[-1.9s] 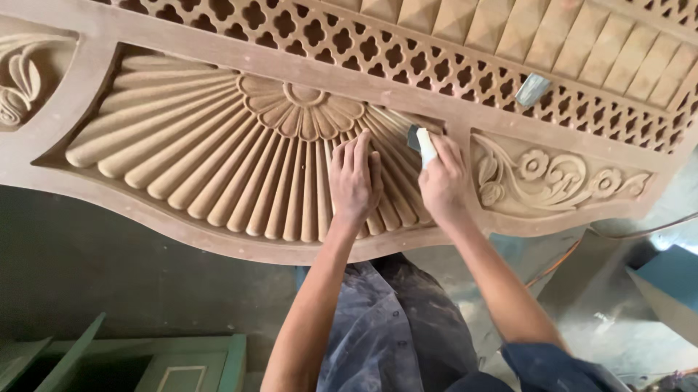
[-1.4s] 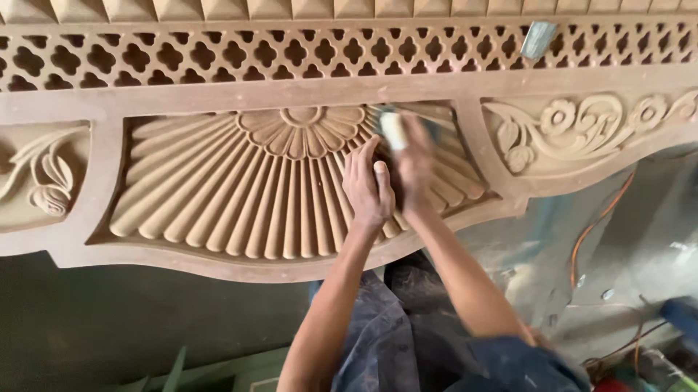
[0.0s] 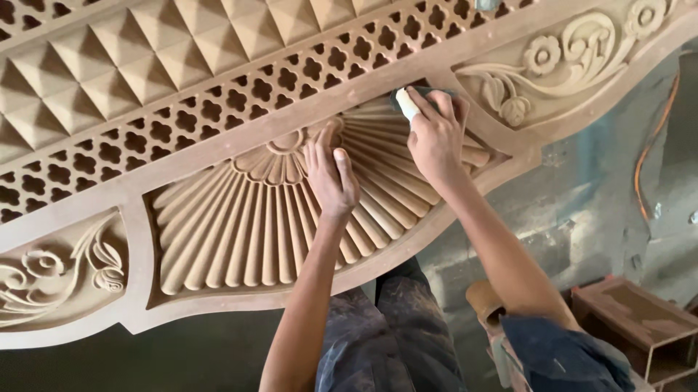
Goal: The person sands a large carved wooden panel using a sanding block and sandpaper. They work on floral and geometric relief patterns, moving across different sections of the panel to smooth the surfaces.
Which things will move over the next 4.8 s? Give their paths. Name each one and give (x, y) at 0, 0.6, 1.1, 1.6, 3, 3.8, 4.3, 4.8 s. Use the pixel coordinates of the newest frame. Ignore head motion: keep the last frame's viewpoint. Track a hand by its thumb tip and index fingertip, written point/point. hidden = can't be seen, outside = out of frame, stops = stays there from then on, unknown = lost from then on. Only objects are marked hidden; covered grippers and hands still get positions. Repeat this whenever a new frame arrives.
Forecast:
dark blue-grey sandpaper piece: (414, 98) (409, 95) (394, 100) hidden hidden (401, 149) (361, 109) (361, 95)
left hand: (337, 147)/(330, 122) (336, 149)/(328, 123) (336, 147)/(325, 122) (339, 145)/(326, 119) (338, 146)/(328, 120) (338, 139)/(336, 122) (386, 111)/(395, 92) (390, 92)/(399, 72)
right hand: (421, 126)/(410, 103) (419, 113)/(411, 108) (406, 116)/(401, 105) (405, 113)/(402, 101) (408, 114)/(403, 107) (401, 127)/(395, 104) (451, 117)/(473, 100) (471, 105)/(500, 83)

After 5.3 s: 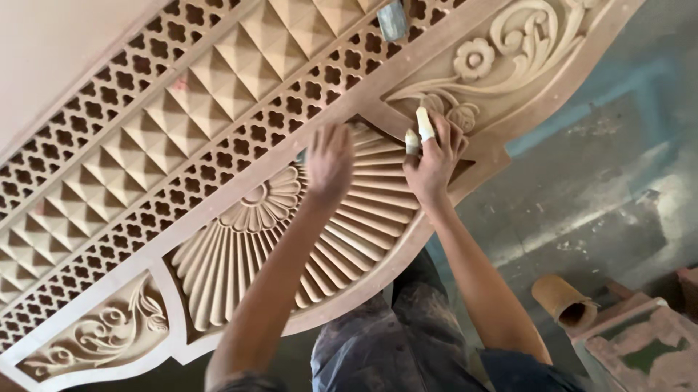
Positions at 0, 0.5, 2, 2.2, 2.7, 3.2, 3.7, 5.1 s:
dark blue-grey sandpaper piece: (316, 154) (321, 149) hidden hidden (341, 161) (361, 162) (378, 158) (377, 147)
left hand: (346, 134)/(348, 123) (339, 142)/(340, 130) (338, 131)/(339, 125) (339, 143)/(341, 128) (362, 162)/(366, 146) (375, 158)/(381, 142) (372, 179)/(396, 151) (378, 161)/(391, 138)
right hand: (414, 136)/(420, 113) (412, 136)/(422, 115) (404, 140)/(414, 120) (414, 138)/(428, 113) (424, 133)/(437, 114) (428, 134)/(439, 113) (432, 133)/(441, 113) (444, 127)/(454, 109)

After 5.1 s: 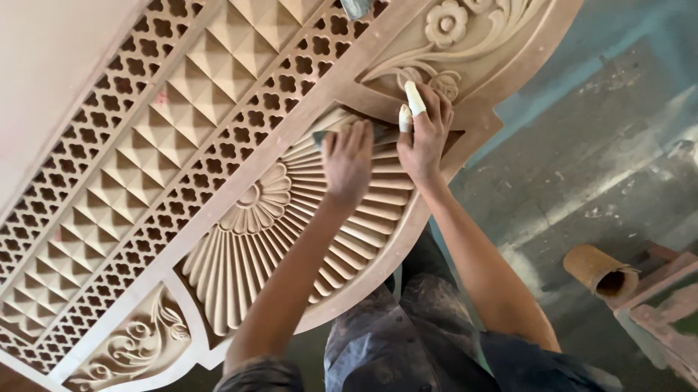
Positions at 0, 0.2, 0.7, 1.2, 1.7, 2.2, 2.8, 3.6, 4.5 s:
dark blue-grey sandpaper piece: (347, 136) (331, 148) (347, 140) (322, 144) (353, 126) (333, 133) (350, 151) (377, 129) (379, 132)
left hand: (351, 151)/(360, 125) (358, 144)/(364, 124) (352, 143)/(368, 122) (338, 144)/(338, 125) (347, 143)/(350, 118) (350, 142)/(357, 116) (364, 164)/(374, 137) (392, 145)/(399, 131) (374, 139)/(383, 128)
right hand: (406, 108)/(411, 87) (407, 110)/(411, 86) (405, 109)/(408, 88) (404, 110)/(408, 88) (407, 109)/(413, 90) (412, 105)/(426, 81) (423, 101)/(444, 74) (438, 99)/(459, 72) (424, 116)/(442, 88)

